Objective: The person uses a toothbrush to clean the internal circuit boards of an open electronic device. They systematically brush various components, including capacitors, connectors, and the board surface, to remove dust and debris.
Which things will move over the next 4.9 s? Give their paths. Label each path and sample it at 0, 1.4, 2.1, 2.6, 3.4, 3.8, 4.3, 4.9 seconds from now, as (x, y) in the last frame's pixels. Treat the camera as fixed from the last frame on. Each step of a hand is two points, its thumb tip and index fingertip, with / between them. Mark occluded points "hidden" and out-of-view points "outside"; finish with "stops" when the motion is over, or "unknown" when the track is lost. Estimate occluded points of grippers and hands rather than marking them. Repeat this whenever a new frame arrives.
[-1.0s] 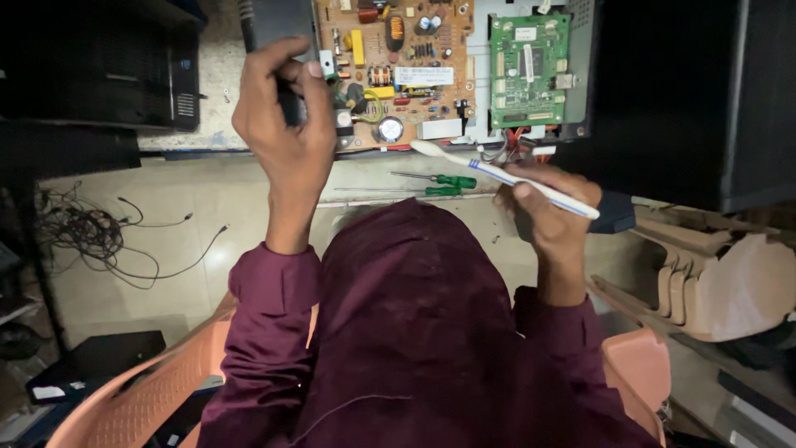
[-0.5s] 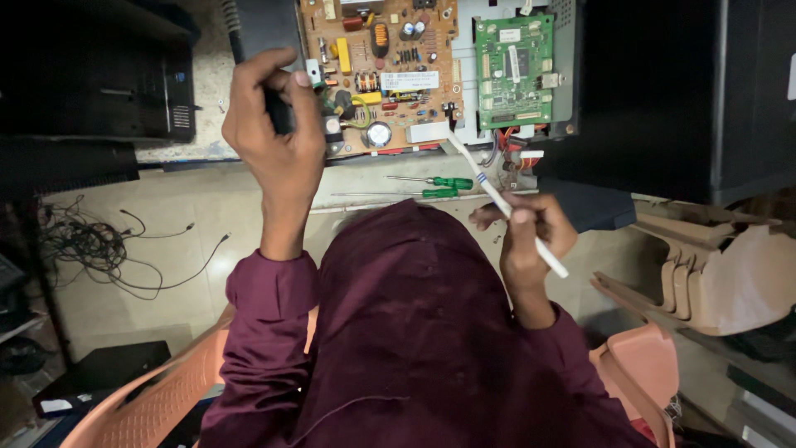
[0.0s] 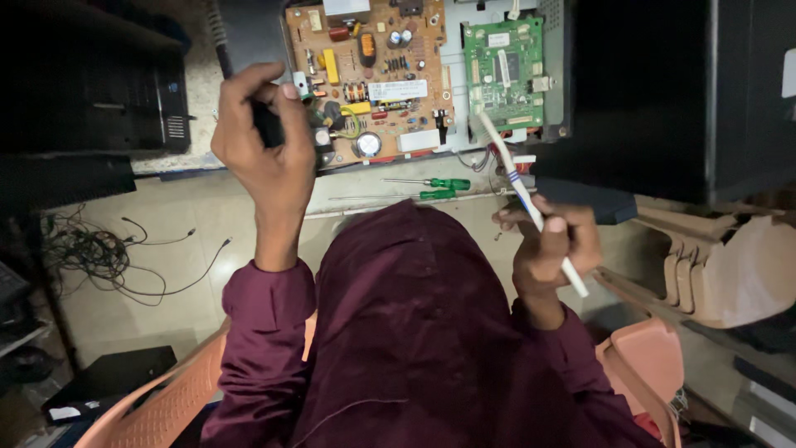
white and blue toothbrush: (530, 203) (453, 135) (457, 92) (484, 132) outside (515, 8) outside (420, 9)
right hand: (547, 215)/(531, 205) (453, 150)/(454, 138) (446, 98)/(452, 90) (469, 119)/(473, 109) outside outside outside outside/(416, 2)

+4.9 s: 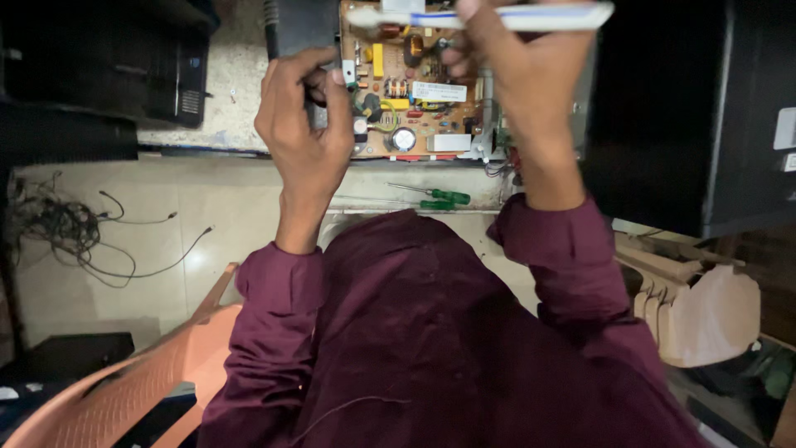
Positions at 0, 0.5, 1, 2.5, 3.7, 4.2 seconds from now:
white and blue toothbrush: (479, 19) (459, 72) (433, 151) (403, 139) (405, 145) (444, 193)
left hand: (333, 72)/(328, 54) (337, 70)/(331, 51) (337, 71)/(332, 55) (338, 75)/(333, 60) (355, 93)/(346, 75) (354, 95)/(345, 75)
right hand: (479, 3)/(476, 12) (452, 56)/(464, 73) (418, 142)/(435, 144) (389, 140)/(402, 138) (402, 161)/(412, 152) (438, 179)/(444, 181)

